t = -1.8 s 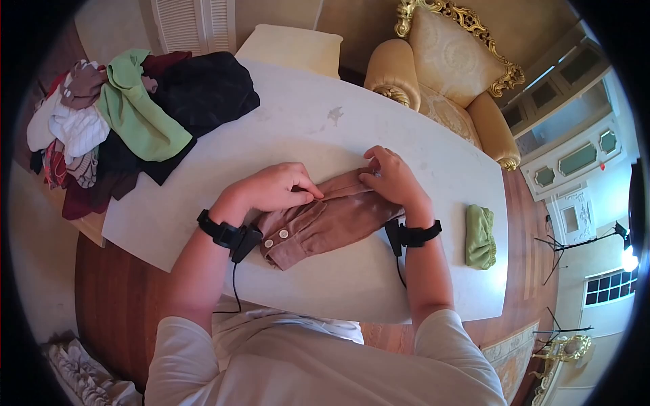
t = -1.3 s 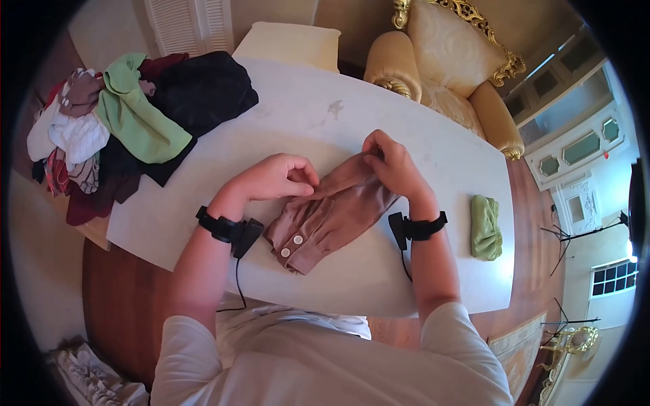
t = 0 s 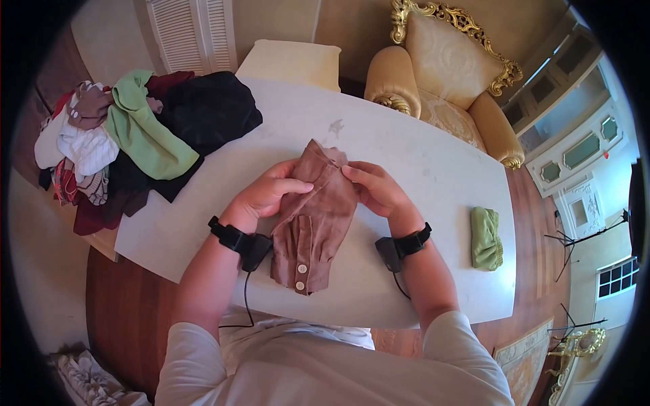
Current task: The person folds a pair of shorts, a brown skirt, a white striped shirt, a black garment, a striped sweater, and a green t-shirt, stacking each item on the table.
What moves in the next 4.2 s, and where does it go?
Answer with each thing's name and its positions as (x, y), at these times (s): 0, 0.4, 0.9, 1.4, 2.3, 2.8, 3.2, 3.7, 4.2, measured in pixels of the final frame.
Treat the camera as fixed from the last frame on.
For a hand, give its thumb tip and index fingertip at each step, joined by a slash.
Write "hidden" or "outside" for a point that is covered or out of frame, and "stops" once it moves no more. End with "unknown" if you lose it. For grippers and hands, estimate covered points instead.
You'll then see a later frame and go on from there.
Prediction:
brown buttoned garment: (318, 213) (319, 205) (314, 213) (307, 220) (305, 211) (305, 203) (304, 201) (302, 204) (305, 215)
left hand: (310, 186)/(326, 167) (314, 183)/(325, 168) (313, 187)/(324, 179) (311, 186)/(321, 180) (303, 186)/(313, 180) (294, 188)/(311, 180) (298, 182)/(309, 177) (293, 171)/(306, 172) (297, 188)/(306, 177)
right hand: (346, 168)/(337, 168) (350, 162)/(352, 145) (341, 186)/(353, 160) (333, 180)/(335, 163) (325, 218)/(314, 214) (308, 240)/(304, 235) (301, 239)/(295, 234) (296, 242)/(295, 239) (300, 291)/(289, 255)

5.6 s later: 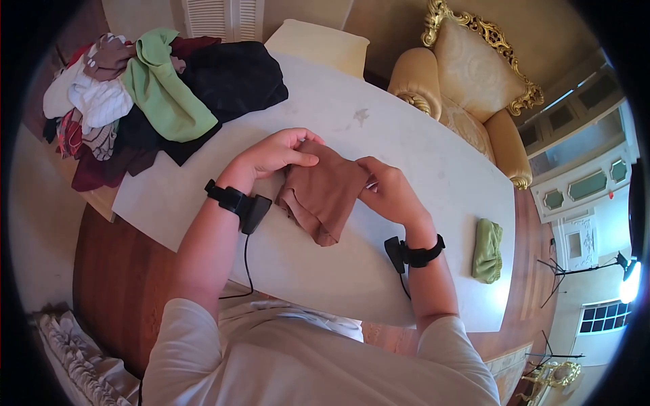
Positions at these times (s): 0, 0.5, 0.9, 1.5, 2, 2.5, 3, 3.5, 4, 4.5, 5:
brown buttoned garment: (325, 190) (328, 184) (328, 178) (332, 180) (325, 162) (323, 163) (321, 157) (349, 155) (342, 156) (335, 162) (331, 166)
left hand: (318, 161)/(324, 146) (318, 154)/(323, 140) (320, 146)/(323, 133) (323, 151)/(327, 138) (311, 142)/(313, 130) (302, 144)/(315, 135) (303, 137)/(318, 125) (307, 123)/(319, 117) (323, 152)/(337, 140) (319, 130)/(331, 132) (316, 121)/(325, 129)
right hand: (361, 186)/(355, 167) (371, 168)/(362, 152) (385, 153)/(373, 139) (365, 157)/(363, 154) (317, 219)/(315, 178) (318, 215)/(316, 177) (328, 198)/(327, 158) (363, 170)/(366, 135) (395, 144)/(359, 136) (368, 152)/(355, 143) (360, 161)/(348, 150)

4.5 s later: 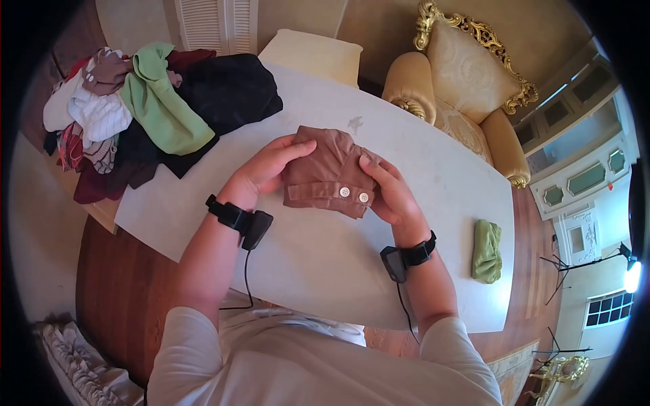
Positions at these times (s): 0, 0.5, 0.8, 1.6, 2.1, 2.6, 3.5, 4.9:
brown buttoned garment: (330, 171) (326, 175) (329, 174) (339, 155) (450, 166) (498, 245) (494, 254) (490, 247)
left hand: (313, 140)/(325, 142) (310, 132)/(320, 139) (310, 134)/(319, 139) (318, 148)/(326, 155) (306, 139)/(311, 145) (304, 138)/(310, 144) (305, 138)/(310, 145) (310, 142)/(313, 149)
right hand: (362, 160)/(349, 151) (354, 169)/(342, 159) (359, 164)/(346, 156) (374, 153)/(361, 142) (474, 182)/(470, 169) (506, 262)/(506, 250) (502, 270)/(498, 262) (477, 248)/(500, 234)

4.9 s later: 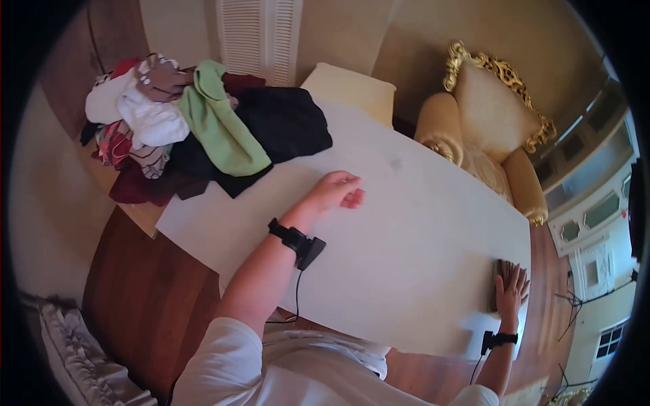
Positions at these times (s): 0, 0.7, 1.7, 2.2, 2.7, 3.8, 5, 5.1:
green sleeveless hooded top: (219, 125) (219, 125) (219, 125) (216, 109) (265, 123) (355, 223) (376, 232) (376, 239)
left hand: (360, 179)/(360, 185) (357, 179)/(359, 183) (357, 183)/(356, 186) (249, 134)/(234, 108) (265, 159)/(269, 148) (330, 231)/(318, 202) (399, 298)/(398, 286) (392, 247)/(386, 233)
right hand: (496, 280)/(517, 268) (427, 194)/(411, 192) (379, 201)/(379, 202) (380, 202)/(378, 202) (379, 201)/(377, 199) (396, 209)/(392, 194) (423, 199)/(428, 186) (420, 201)/(424, 189)

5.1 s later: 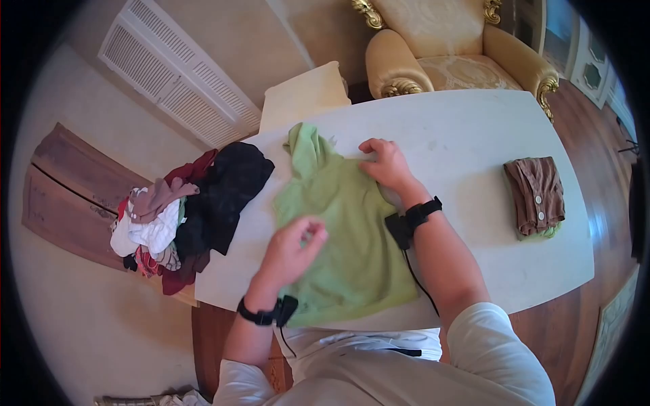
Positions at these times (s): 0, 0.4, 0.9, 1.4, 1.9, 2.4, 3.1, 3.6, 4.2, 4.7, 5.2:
green sleeveless hooded top: (340, 228) (330, 221) (333, 207) (334, 218) (338, 218) (340, 218) (316, 216) (331, 217) stops
left hand: (326, 238)/(321, 225) (313, 209)/(299, 181) (344, 215)/(321, 177) (315, 195)/(311, 184) (314, 194)/(315, 188) (321, 198)/(322, 189) (393, 273)/(382, 218) (308, 236)/(292, 204) (297, 176)/(284, 162) (296, 135)/(283, 136) (278, 117)/(288, 119)

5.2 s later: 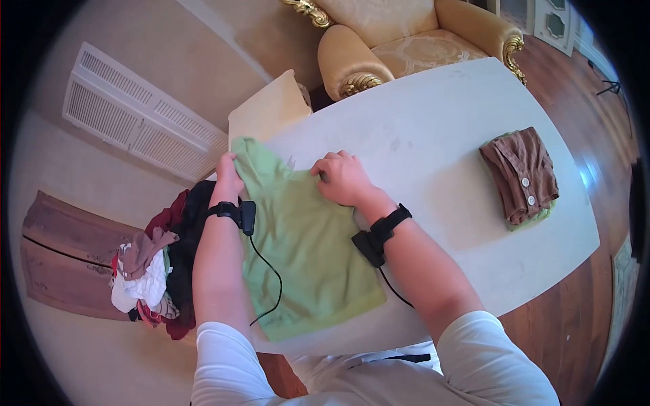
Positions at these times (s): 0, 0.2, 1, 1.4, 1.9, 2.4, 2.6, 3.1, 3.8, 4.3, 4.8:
green sleeveless hooded top: (305, 244) (301, 245) (308, 259) (310, 258) (306, 256) (305, 256) (305, 256) (306, 256) (311, 256) (312, 257) (297, 265)
left hand: (233, 149)/(245, 148) (237, 142)/(248, 143) (262, 239)/(260, 226) (282, 249)/(280, 235) (217, 210)/(217, 204) (211, 208)/(204, 192) (216, 213)/(212, 203) (215, 217)/(217, 215) (296, 247)/(280, 212) (276, 253)/(263, 226) (261, 315)/(250, 311)

